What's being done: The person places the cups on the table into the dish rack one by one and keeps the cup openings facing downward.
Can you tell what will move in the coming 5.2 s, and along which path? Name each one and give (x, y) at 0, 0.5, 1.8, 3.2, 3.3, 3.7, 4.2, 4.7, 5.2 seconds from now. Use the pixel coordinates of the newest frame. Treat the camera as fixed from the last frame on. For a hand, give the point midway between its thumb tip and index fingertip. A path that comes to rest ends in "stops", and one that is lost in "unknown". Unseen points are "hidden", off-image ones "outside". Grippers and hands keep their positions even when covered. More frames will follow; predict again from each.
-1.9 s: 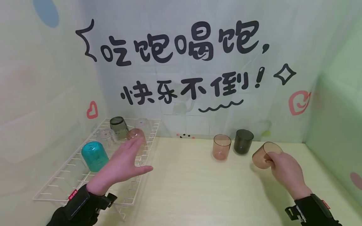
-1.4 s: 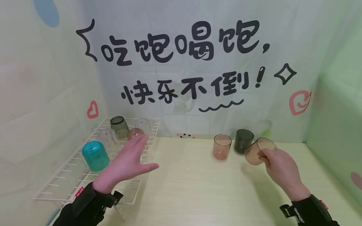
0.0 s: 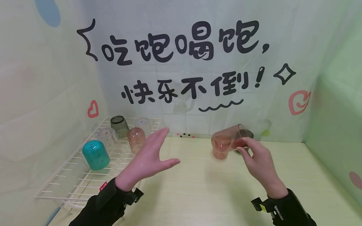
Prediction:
translucent pink cup: (228, 139) (220, 136) (205, 142) (198, 140) (197, 140) (190, 138) (182, 137) (172, 138) (164, 138)
left hand: (172, 143) (178, 141) (193, 140) unknown
right hand: (231, 146) (226, 144) (214, 150) (215, 150) (214, 150) (215, 150) (217, 150) (218, 152) (219, 153)

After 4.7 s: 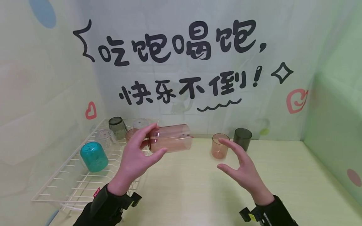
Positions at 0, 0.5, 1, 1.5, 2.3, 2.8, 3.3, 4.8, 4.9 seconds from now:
translucent pink cup: (170, 139) (162, 139) (154, 139) (145, 139) (132, 141) (126, 145) (125, 148) (128, 158) (128, 158)
left hand: (160, 136) (153, 136) (146, 135) (138, 135) (129, 136) (124, 140) (122, 141) (129, 152) (130, 152)

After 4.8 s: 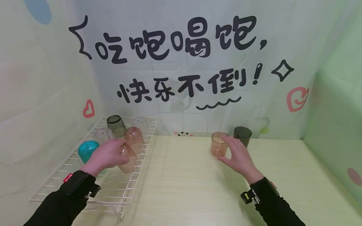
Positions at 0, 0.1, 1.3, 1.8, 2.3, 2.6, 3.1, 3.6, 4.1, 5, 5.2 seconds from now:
left hand: (128, 151) (128, 151) (132, 150) (129, 144) (128, 139) (129, 138) (132, 138) (136, 134) (143, 134) (152, 135) (154, 137)
right hand: (216, 146) (216, 146) (212, 144) (211, 144) (211, 146) (211, 146) (213, 145) (216, 149) (217, 152) (215, 153) (214, 153)

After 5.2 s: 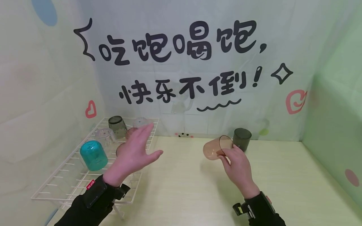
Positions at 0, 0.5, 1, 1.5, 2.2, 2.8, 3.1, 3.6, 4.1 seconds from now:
translucent pink cup: (218, 148) (215, 145) (214, 142) (210, 141) (202, 146) (199, 149) (198, 149) (198, 149) (196, 146)
right hand: (215, 154) (214, 153) (212, 152) (211, 151) (205, 158) (204, 160) (204, 161) (204, 161) (206, 156)

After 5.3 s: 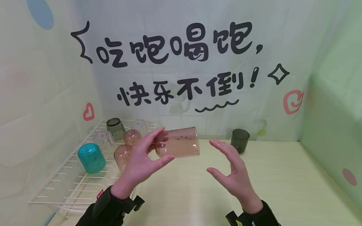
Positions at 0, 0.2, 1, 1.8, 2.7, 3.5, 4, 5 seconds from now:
translucent pink cup: (177, 143) (174, 142) (159, 141) (148, 143) (135, 148) (120, 152) (111, 156) (95, 167)
left hand: (167, 142) (164, 142) (151, 139) (140, 141) (128, 145) (113, 149) (105, 151) (92, 158)
right hand: (207, 155) (209, 154) (213, 154) (218, 153) (225, 152) (229, 152) stops

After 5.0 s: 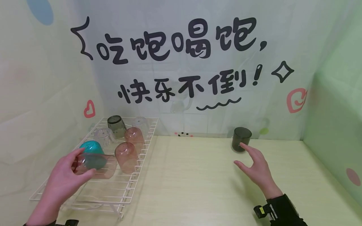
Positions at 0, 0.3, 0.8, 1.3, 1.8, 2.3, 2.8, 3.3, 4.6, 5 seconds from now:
translucent pink cup: (96, 166) (91, 169) (85, 174) (83, 177) (81, 179) stops
left hand: (93, 156) (89, 159) (84, 163) (81, 166) (79, 168) (77, 167) (80, 168) (82, 170) (83, 168) (80, 161)
right hand: (233, 152) (234, 152) (234, 150) (235, 147) (237, 145) (237, 145) (237, 144) (234, 140) stops

